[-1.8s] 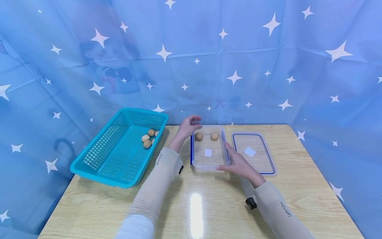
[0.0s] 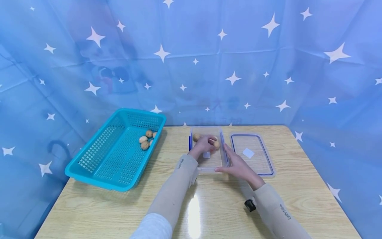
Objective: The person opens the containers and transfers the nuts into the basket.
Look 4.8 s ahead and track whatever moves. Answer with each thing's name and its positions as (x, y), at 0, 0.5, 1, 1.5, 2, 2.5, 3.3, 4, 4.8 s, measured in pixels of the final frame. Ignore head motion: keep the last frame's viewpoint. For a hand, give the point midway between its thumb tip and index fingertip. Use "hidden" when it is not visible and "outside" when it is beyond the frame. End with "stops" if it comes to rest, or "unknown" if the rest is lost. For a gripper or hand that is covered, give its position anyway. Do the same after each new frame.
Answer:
light brown walnut: (217, 143) (217, 144) (216, 136) (207, 115) (186, 97) (153, 94) (130, 120) (131, 133) (137, 143)
left hand: (221, 145) (222, 145) (222, 137) (212, 116) (190, 96) (158, 94) (134, 118) (134, 131) (140, 143)

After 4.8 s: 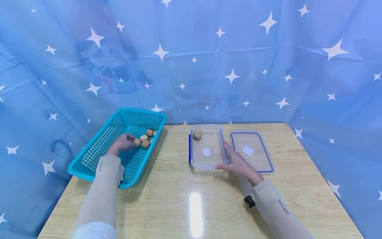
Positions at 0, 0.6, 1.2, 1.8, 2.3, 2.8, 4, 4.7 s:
left hand: (141, 142) (142, 142) (140, 134) (144, 122) (150, 115) (158, 110) (194, 121) (207, 126)

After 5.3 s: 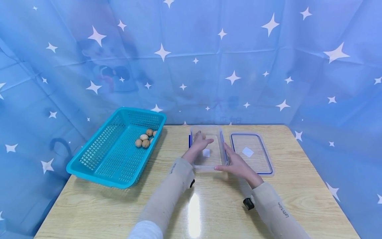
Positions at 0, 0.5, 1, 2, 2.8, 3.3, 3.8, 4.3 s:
light brown walnut: hidden (218, 152) (218, 150) (189, 114) (139, 119) (131, 130) (135, 137) (139, 141)
left hand: (211, 135) (224, 149) (225, 149) (196, 113) (144, 118) (136, 130) (139, 136) (142, 139)

